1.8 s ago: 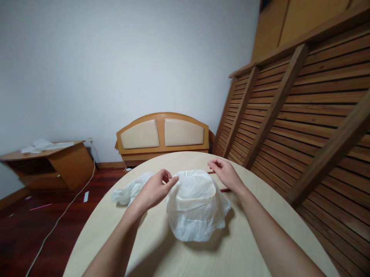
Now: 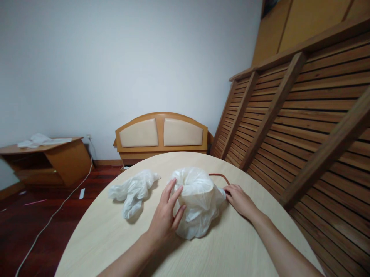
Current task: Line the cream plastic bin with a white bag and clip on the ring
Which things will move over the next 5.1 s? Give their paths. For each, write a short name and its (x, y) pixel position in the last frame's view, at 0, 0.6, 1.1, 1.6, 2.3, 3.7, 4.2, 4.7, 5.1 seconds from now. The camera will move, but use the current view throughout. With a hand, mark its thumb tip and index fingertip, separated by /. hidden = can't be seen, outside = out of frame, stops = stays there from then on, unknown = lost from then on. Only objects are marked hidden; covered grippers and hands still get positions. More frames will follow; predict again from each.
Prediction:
cream plastic bin: (194, 201) (190, 202) (187, 203) (187, 203) (190, 205) (190, 205) (188, 208) (188, 213) (189, 212)
white plastic bag liner: (196, 202) (192, 207) (190, 207) (189, 208) (191, 209) (191, 209) (189, 213) (194, 219) (193, 207)
brown square bin ring: (219, 184) (188, 172) (185, 180) (186, 180) (188, 179) (187, 191) (174, 176) (180, 183) (183, 183)
left hand: (180, 205)/(183, 188) (180, 209)/(172, 188) (177, 207)/(171, 185) (177, 206)/(175, 185) (175, 199)/(179, 186) (163, 194)/(171, 188) (165, 196)/(169, 195) (175, 208)/(180, 207) (175, 208)/(179, 208)
right hand: (225, 193)/(221, 194) (199, 186)/(194, 184) (196, 194)/(189, 190) (196, 195)/(187, 191) (203, 193)/(196, 185) (211, 199)/(203, 200) (203, 181)/(202, 182) (193, 177)/(196, 183) (193, 155)/(192, 157)

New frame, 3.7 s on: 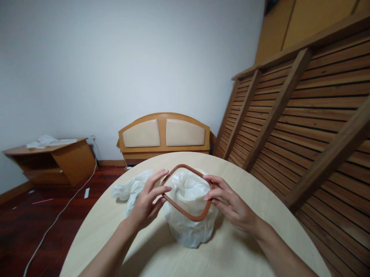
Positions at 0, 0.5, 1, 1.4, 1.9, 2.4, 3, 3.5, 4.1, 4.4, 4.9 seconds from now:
cream plastic bin: (193, 206) (190, 208) (192, 212) (194, 215) stops
white plastic bag liner: (193, 210) (191, 213) (195, 219) (194, 207) (191, 213) (189, 214) (187, 201) (187, 221) (190, 225) (188, 226) (190, 229)
brown square bin ring: (187, 192) (177, 176) (184, 183) (185, 184) (161, 169) (161, 174) (148, 163) (153, 168) (163, 172) (161, 179) (165, 187)
left hand: (164, 194)/(172, 188) (167, 196)/(170, 195) (176, 209)/(181, 207) (176, 208)/(179, 208) (164, 182)/(166, 181) (171, 183)/(162, 188) (155, 174)/(148, 180) (163, 179)/(162, 182) (174, 182)/(164, 187) (173, 201)/(166, 198) (170, 206)/(164, 210)
right hand: (212, 199)/(204, 200) (204, 182)/(203, 182) (194, 177)/(197, 183) (194, 155)/(193, 158) (203, 165)/(208, 179) (205, 181)/(209, 183) (209, 166)/(216, 182) (219, 172)/(222, 180) (216, 176)/(215, 181) (207, 228)/(198, 216) (215, 246)/(210, 246)

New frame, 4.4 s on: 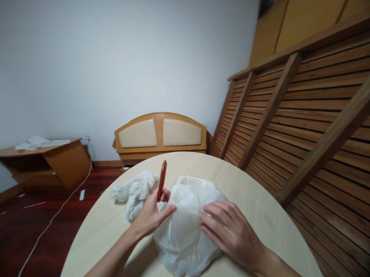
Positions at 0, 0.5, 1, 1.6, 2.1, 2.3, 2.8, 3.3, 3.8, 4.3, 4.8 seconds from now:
cream plastic bin: (194, 215) (194, 215) (194, 215) (194, 215) (199, 218) (199, 219) (199, 220) (198, 216) (200, 210) (193, 191) (161, 155)
white plastic bag liner: (189, 224) (191, 227) (195, 229) (199, 232) (197, 232) (196, 233) (196, 231) (197, 227) (198, 220) (192, 197) (162, 157)
brown square bin ring: (162, 181) (166, 188) (202, 183) (203, 193) (202, 192) (203, 193) (203, 195) (201, 190) (202, 186) (193, 169) (158, 143)
left hand: (174, 201)/(168, 199) (172, 206)/(165, 210) (187, 199)/(195, 199) (184, 208)/(199, 201) (187, 209)/(199, 203) (188, 210)/(201, 204) (188, 212)/(201, 206) (190, 205)/(200, 200) (189, 200)/(199, 196) (184, 178)/(189, 176) (159, 151)/(161, 150)
right hand: (207, 225)/(199, 214) (214, 242)/(209, 241) (225, 207)/(219, 207) (207, 210)/(206, 178) (209, 216)/(206, 176) (209, 217)/(205, 178) (208, 224)/(202, 185) (208, 213)/(201, 194) (217, 205)/(211, 200) (211, 196)/(210, 179) (205, 197)/(199, 185)

